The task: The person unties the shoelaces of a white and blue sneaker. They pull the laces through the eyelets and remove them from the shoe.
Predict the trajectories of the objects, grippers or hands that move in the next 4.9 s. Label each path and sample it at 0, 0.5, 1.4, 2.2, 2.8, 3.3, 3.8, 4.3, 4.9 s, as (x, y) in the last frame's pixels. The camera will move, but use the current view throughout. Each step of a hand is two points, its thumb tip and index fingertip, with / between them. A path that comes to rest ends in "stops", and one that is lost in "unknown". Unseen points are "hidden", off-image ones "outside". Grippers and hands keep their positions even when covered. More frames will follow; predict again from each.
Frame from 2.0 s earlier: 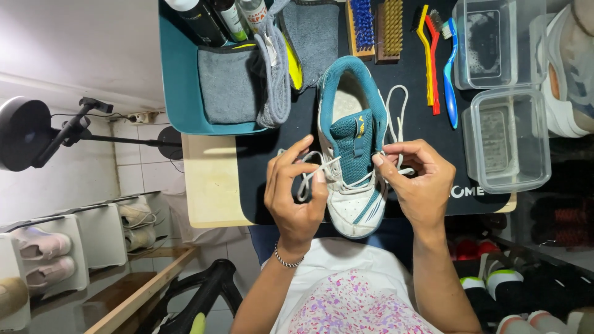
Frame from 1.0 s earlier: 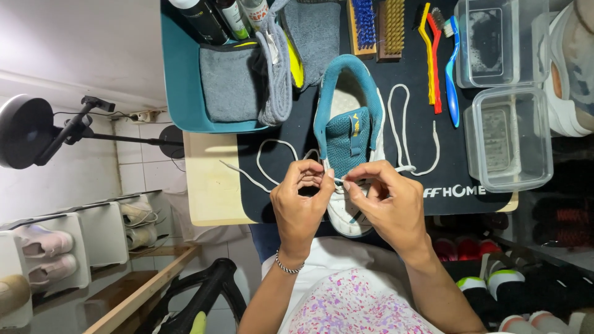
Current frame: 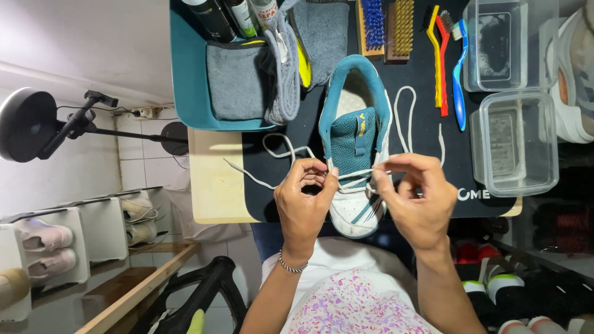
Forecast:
white shoelace: (360, 174) (383, 168) (394, 166) (402, 154) (413, 151) (378, 177) (376, 171) (365, 176) (384, 169)
left hand: (334, 169)/(325, 171) (334, 171)/(326, 173) (335, 168)/(326, 171) (337, 170)/(328, 171) (342, 170)/(327, 168) (359, 176)/(360, 173) (363, 176)/(360, 176) (340, 181)/(339, 182) (361, 172)/(369, 164)
right hand: (379, 170)/(392, 162) (350, 179)/(337, 172) (350, 177)/(343, 162) (360, 176)/(371, 161) (445, 146)/(454, 147) (384, 171)/(384, 166) (373, 168)/(385, 161) (382, 168)/(389, 164) (370, 189)/(388, 161)

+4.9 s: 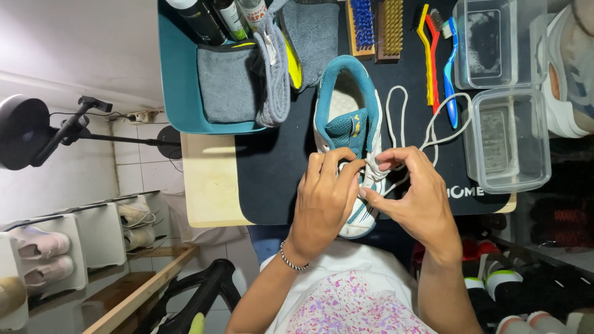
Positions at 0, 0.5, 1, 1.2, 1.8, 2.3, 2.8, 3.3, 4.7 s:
white shoelace: (376, 169) (369, 173) (355, 171) (360, 172) (375, 176) (354, 176) (353, 175) (361, 180) (307, 182)
left hand: (354, 172)/(361, 164) (353, 171)/(353, 171) (307, 168)/(310, 169) (331, 174)/(318, 157) (362, 167)/(356, 169) (327, 175)/(331, 175) (349, 189)/(351, 180) (347, 173)/(348, 173) (271, 175)/(230, 159)
right hand: (362, 189)/(381, 161) (359, 183)/(378, 162) (362, 183)/(378, 167) (364, 179)/(379, 167) (362, 184)/(384, 173) (365, 163)/(379, 163) (370, 166)/(378, 163) (372, 165)/(378, 162) (342, 193)/(347, 188)

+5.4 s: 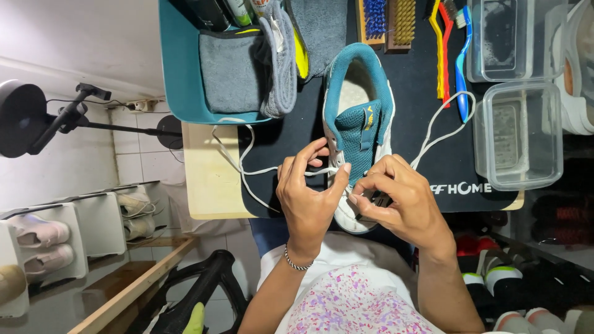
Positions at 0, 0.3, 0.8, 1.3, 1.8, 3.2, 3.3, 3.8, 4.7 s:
white shoelace: (325, 172) (357, 197) (346, 193) (376, 191) (379, 177) (379, 217) (382, 221) (378, 175) (383, 184)
left hand: (348, 164)/(324, 142) (340, 166)/(320, 147) (348, 165)/(326, 149) (344, 164)/(321, 148) (347, 164)/(324, 146) (348, 164)/(327, 148) (347, 164)/(326, 148) (346, 163)/(327, 148) (348, 164)/(329, 154)
right hand: (353, 192)/(358, 194) (362, 207)/(370, 208) (345, 197)/(352, 203) (371, 209)/(378, 215) (342, 222)/(356, 229) (465, 317)/(461, 307) (520, 322)/(504, 318) (346, 205)/(355, 196) (362, 210)/(372, 198)

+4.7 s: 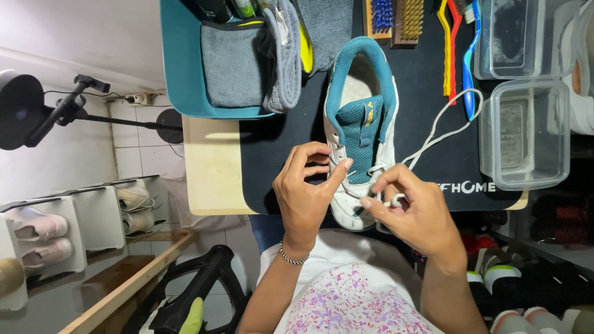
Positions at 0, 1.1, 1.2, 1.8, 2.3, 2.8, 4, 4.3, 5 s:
white shoelace: (385, 181) (396, 178) (406, 169) (373, 170) (366, 166) (334, 169) (347, 173) (284, 181) (286, 154)
left hand: (351, 161)/(330, 150) (360, 170)/(356, 167) (366, 173)/(362, 165) (359, 168)/(361, 162) (349, 161)/(348, 162) (282, 163)/(288, 159) (328, 168)/(327, 167) (181, 190)/(185, 188) (358, 169)/(355, 170)
right hand: (364, 207)/(374, 195) (403, 191)/(406, 193) (409, 178)/(413, 168) (375, 168)/(384, 163) (365, 181)/(388, 168) (371, 179)/(377, 177) (373, 165)/(389, 175) (375, 166)/(389, 174) (371, 169)/(387, 175)

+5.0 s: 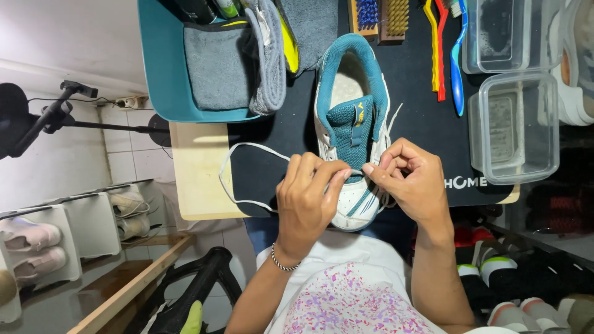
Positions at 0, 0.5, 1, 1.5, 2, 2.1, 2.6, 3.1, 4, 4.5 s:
white shoelace: (274, 156) (289, 168) (327, 160) (328, 163) (298, 147) (294, 138) (272, 155) (297, 164) (272, 163) (272, 177)
left hand: (347, 169)/(345, 170) (272, 163)/(255, 146) (357, 171)/(359, 163) (331, 167)/(329, 171) (291, 162)/(286, 154) (291, 165)/(284, 145) (354, 172)/(354, 170) (296, 168)/(301, 168) (305, 220)/(302, 203) (326, 234)/(312, 231)
right hand: (362, 168)/(378, 173) (365, 165)/(375, 181) (376, 185)/(378, 176) (377, 186)/(379, 177) (371, 177)/(379, 170) (365, 171)/(379, 170) (366, 163)/(378, 176) (366, 163)/(377, 176) (392, 152)/(387, 144) (402, 158)/(402, 154)

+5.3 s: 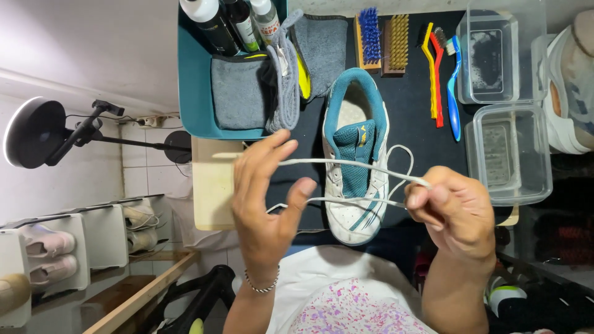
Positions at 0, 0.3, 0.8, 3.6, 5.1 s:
white shoelace: (353, 165) (374, 176) (401, 122) (399, 97) outside
left hand: (309, 178)/(295, 147) (340, 177)/(350, 180) (346, 177)/(354, 197) (218, 78)/(233, 100) outside
right hand: (436, 190)/(414, 201) (409, 176)/(410, 195) (515, 68)/(456, 46) (553, 56)/(566, 74) outside

